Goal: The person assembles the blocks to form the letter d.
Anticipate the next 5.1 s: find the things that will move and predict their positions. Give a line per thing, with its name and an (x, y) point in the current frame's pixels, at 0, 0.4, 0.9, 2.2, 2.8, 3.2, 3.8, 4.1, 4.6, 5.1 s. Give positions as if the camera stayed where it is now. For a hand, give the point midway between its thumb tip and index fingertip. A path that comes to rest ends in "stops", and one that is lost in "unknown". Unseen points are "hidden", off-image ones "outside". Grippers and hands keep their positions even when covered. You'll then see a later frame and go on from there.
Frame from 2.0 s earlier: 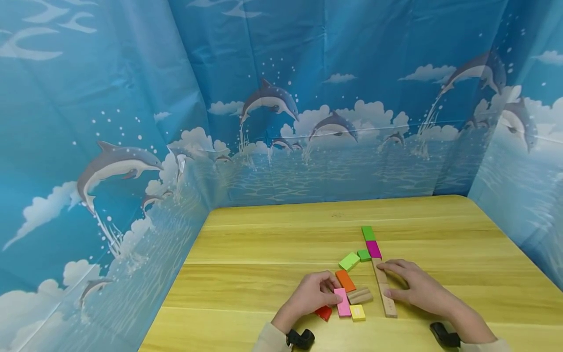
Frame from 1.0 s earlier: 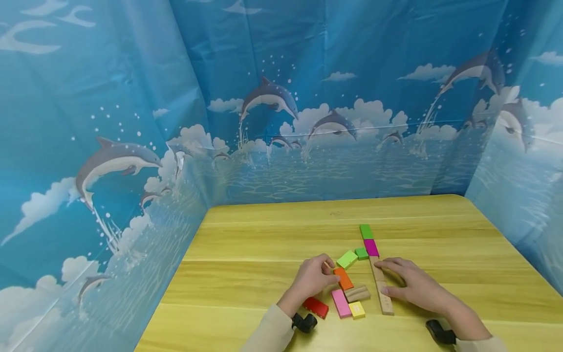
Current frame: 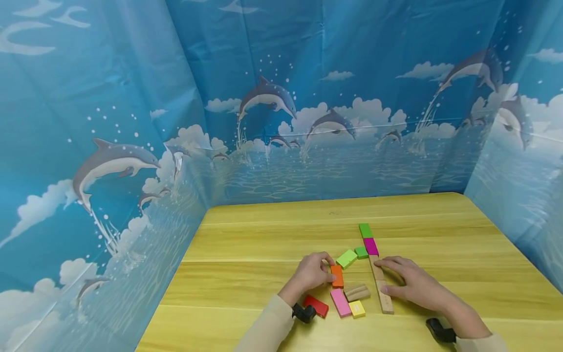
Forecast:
left hand: (344, 273) (344, 271) (343, 268) (350, 306) (343, 300) (341, 298) (327, 290) (326, 303) (325, 313) (332, 315)

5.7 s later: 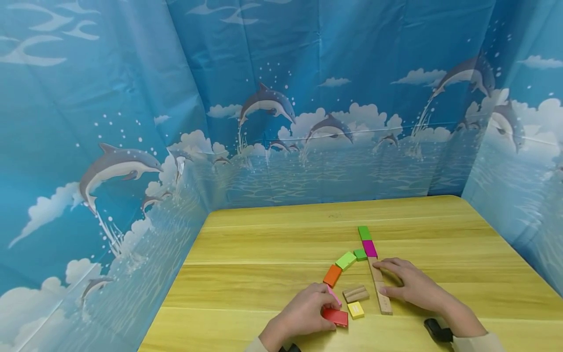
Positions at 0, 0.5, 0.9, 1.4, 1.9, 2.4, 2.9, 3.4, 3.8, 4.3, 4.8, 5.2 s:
red rectangular block: (335, 317) (343, 316) (349, 317) stops
small yellow block: (355, 310) (359, 309) (363, 308) (365, 308) (365, 308) (365, 308) (365, 308) (365, 308) (365, 308) (365, 312) (369, 316) (373, 322)
left hand: (346, 321) (351, 320) (359, 319) (360, 321) (358, 320) (357, 307) (353, 287) (355, 292) unknown

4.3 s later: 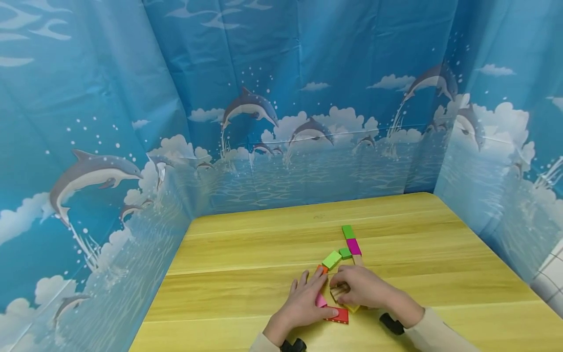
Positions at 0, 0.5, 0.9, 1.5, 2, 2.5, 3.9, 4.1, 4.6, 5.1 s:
small yellow block: (353, 307) (356, 310) (360, 316) (363, 320) (364, 324) (367, 329) stops
plain wooden block: (340, 292) (340, 296) (343, 299) (348, 301) (351, 305) (354, 310) (357, 313) stops
right hand: (341, 294) (346, 298) (348, 301) (350, 303) (353, 308) (357, 313) (368, 317) (370, 322) (374, 328) (375, 331)

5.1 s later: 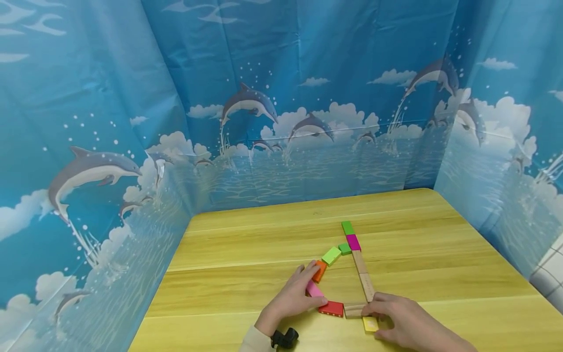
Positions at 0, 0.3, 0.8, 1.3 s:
small yellow block: (370, 324) (371, 324) (376, 316) (379, 311)
right hand: (374, 327) (375, 326) (381, 318) (384, 314)

